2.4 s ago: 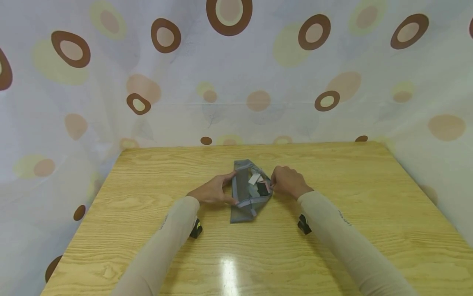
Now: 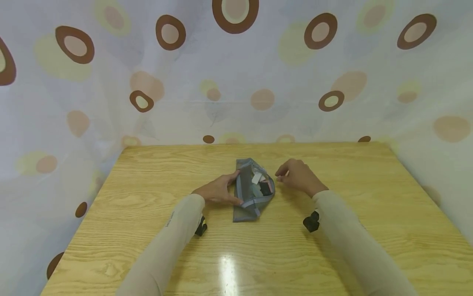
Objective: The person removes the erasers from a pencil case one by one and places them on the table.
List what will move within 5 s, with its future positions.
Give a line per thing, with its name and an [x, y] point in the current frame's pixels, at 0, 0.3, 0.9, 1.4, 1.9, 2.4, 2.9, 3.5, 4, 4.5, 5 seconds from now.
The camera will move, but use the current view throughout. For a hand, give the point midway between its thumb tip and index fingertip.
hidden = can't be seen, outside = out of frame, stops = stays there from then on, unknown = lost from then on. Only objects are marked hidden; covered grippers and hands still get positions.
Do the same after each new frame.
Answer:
white eraser: [256, 178] [256, 178] [256, 178] [256, 179] [257, 178] [257, 178] [257, 178] [257, 178] [260, 177] [259, 175] [269, 168]
right hand: [280, 176] [277, 170] [263, 177] [262, 178] [264, 178] [266, 184] [267, 184] [264, 179] [266, 180] [266, 176] [275, 169]

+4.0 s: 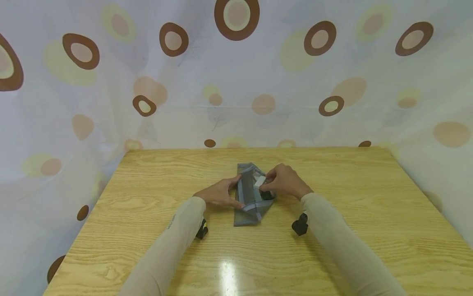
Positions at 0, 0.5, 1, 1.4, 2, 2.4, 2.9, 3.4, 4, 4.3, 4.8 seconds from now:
white eraser: [260, 181] [260, 179] [270, 171] [281, 168] [296, 168] [303, 171] [303, 173] stops
right hand: [266, 184] [267, 179] [276, 173] [286, 169] [300, 169] [306, 174] [306, 177] [306, 178] [309, 182] [311, 180] [301, 166]

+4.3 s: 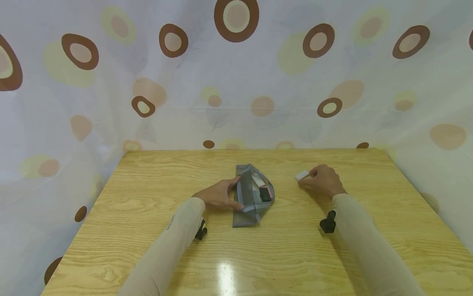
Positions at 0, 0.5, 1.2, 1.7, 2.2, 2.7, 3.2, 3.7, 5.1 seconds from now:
right hand: [310, 181] [300, 167] [280, 172] [273, 180] [268, 189] [268, 192] [269, 193] [269, 193] [270, 189]

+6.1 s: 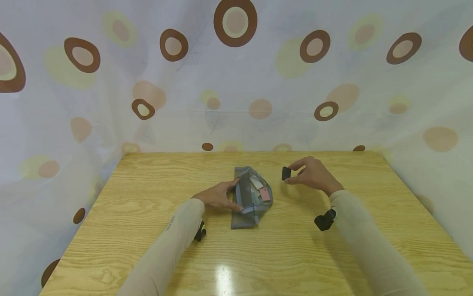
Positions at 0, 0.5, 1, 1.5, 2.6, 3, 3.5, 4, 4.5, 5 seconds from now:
black eraser: [286, 173] [300, 170] [310, 174] [314, 179] [312, 182] stops
right hand: [290, 174] [302, 172] [312, 176] [314, 181] [314, 184] [314, 184] [314, 185] [314, 182] [306, 173] [288, 176]

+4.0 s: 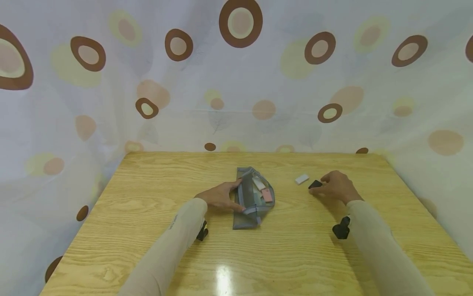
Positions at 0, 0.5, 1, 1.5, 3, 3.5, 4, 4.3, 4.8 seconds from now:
pink eraser: [267, 195] [267, 195] [267, 195] [267, 195] [267, 194] [267, 194] [268, 193] [270, 191] [279, 184]
right hand: [316, 184] [309, 174] [291, 177] [278, 186] [271, 195] [271, 194] [271, 194] [274, 191] [282, 183]

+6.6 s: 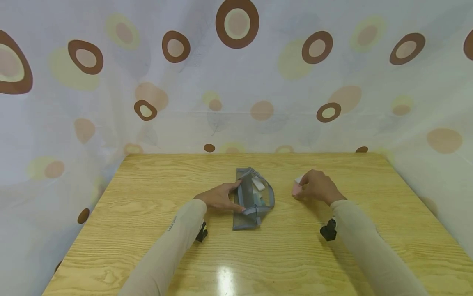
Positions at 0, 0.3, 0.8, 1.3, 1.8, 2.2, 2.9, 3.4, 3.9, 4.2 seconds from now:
right hand: [299, 191] [299, 193] [299, 194] [300, 195] [294, 182] [282, 181] [267, 186] stops

